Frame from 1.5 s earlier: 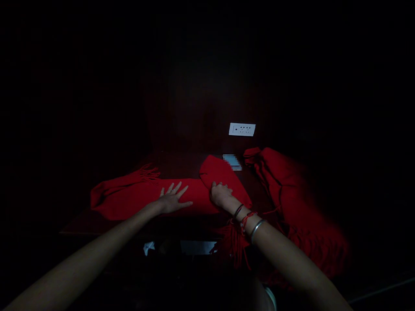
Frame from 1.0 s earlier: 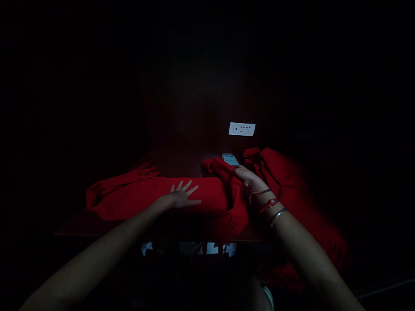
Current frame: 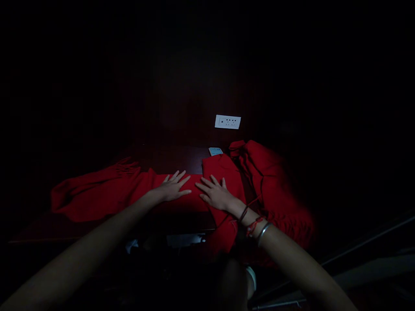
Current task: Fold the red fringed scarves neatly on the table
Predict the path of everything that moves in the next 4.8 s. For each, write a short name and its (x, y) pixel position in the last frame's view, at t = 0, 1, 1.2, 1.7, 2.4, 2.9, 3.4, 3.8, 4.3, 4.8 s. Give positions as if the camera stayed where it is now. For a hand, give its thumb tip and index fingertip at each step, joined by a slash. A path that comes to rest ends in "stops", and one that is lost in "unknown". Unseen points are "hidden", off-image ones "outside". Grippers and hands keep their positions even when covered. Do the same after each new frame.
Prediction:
red fringed scarf: (189, 194) (196, 192) (184, 195) (181, 191) (185, 190) (192, 181) (191, 180) (193, 183) (195, 186) (196, 185)
left hand: (189, 191)/(188, 177) (190, 183)/(189, 174) (167, 170)/(167, 164) (188, 172)/(183, 159) (184, 183)/(180, 169) (188, 173)/(189, 164) (186, 201)/(195, 202) (188, 205)/(194, 209) (191, 213)/(186, 214) (187, 208)/(189, 204)
right hand: (203, 194)/(198, 183) (237, 166)/(243, 157) (208, 162)/(207, 148) (192, 207)/(193, 191) (201, 186)/(201, 184) (206, 175)/(210, 167) (213, 198)/(217, 181) (224, 197)/(222, 185) (231, 204)/(223, 197) (234, 200)/(224, 197)

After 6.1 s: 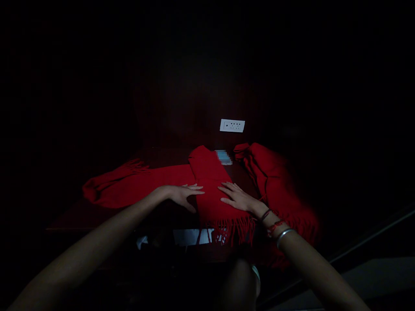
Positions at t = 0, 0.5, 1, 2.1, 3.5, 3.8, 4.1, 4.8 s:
red fringed scarf: (205, 180) (205, 179) (203, 181) (209, 184) (192, 184) (190, 186) (203, 176) (221, 188)
left hand: (195, 212)/(206, 195) (202, 176)/(197, 166) (197, 170)/(193, 161) (199, 179)/(190, 166) (157, 171)/(149, 160) (128, 162)/(126, 165) (203, 124)/(206, 125) (202, 168)/(203, 163)
right hand: (222, 201)/(217, 189) (214, 178)/(215, 167) (210, 177)/(212, 174) (229, 177)/(226, 166) (197, 185)/(199, 173) (197, 184)/(199, 175) (216, 131)/(212, 133) (254, 152)/(255, 141)

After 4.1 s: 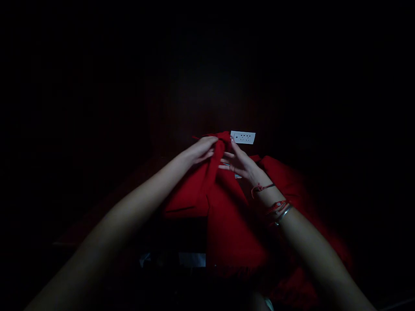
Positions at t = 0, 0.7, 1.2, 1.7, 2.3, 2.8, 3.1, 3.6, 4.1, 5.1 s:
red fringed scarf: (213, 192) (231, 205) (224, 202) (225, 203) (222, 205) (222, 206) (222, 209) (221, 208) (218, 207) (220, 212)
left hand: (214, 137)/(217, 138) (210, 182)/(211, 175) (205, 182)/(206, 180) (204, 180)/(204, 178) (200, 179)/(202, 175) (214, 192)/(208, 182) (212, 191)/(205, 181) (211, 193)/(207, 182) (198, 181)/(199, 178) (207, 187)/(206, 180)
right hand: (227, 146)/(223, 146) (267, 167)/(267, 155) (227, 177)/(227, 177) (228, 178)/(230, 177) (226, 178)/(228, 177) (227, 188)/(233, 186) (226, 193)/(236, 188) (221, 181)/(227, 179) (223, 180)/(225, 175) (216, 191)/(224, 183)

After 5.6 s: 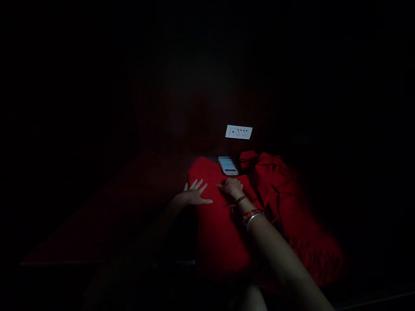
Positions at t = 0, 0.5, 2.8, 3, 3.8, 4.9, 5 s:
red fringed scarf: (218, 213) (221, 210) (190, 195) (190, 195) (196, 196) (222, 158) (235, 165)

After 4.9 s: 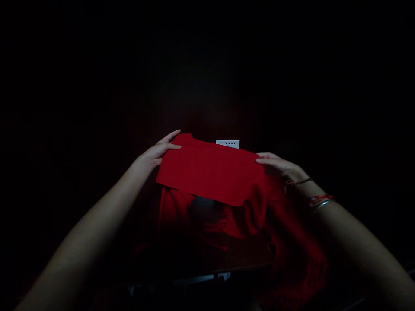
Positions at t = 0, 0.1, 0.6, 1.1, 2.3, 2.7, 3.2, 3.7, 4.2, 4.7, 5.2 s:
red fringed scarf: (209, 175) (221, 179) (191, 218) (186, 212) (195, 202) (196, 198) (198, 200) (197, 199) (198, 199) (197, 203) (197, 208)
left hand: (181, 149)/(180, 131) (183, 161)/(181, 145) (170, 203)/(167, 186) (175, 180)/(174, 176) (186, 177)/(189, 170) (185, 171)/(182, 178) (179, 178)/(181, 181) (178, 177)/(181, 176) (177, 179)/(180, 178) (175, 179)/(176, 175) (182, 206)/(177, 196)
right hand: (258, 162)/(251, 163) (268, 155)/(262, 157) (204, 188)/(208, 190) (195, 184)/(193, 178) (194, 168)/(196, 169) (196, 167)/(193, 162) (197, 166)/(196, 162) (194, 168)/(197, 170) (196, 167)/(197, 165) (188, 181)/(187, 175) (195, 196)/(195, 185)

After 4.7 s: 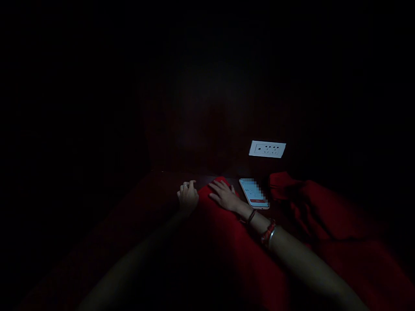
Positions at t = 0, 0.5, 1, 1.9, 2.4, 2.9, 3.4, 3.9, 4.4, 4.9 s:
red fringed scarf: (222, 229) (223, 242) (244, 253) (247, 295) (248, 299) (250, 295) (225, 253) (235, 260) (221, 245) (217, 241)
left hand: (193, 189)/(196, 183) (202, 233)/(195, 215) (224, 261)/(217, 240) outside/(210, 283) (226, 281)/(229, 252) (252, 255)/(238, 209) (185, 193)/(178, 165) (231, 194)/(233, 182) (201, 175)/(201, 169) (191, 192)/(196, 185)
right hand: (211, 195)/(210, 185) (222, 224)/(222, 204) outside/(260, 273) outside/(270, 280) (299, 298)/(288, 268) (305, 226)/(287, 217) (237, 270)/(231, 231) (243, 194)/(241, 184) (218, 212)/(236, 185) (244, 188)/(242, 179)

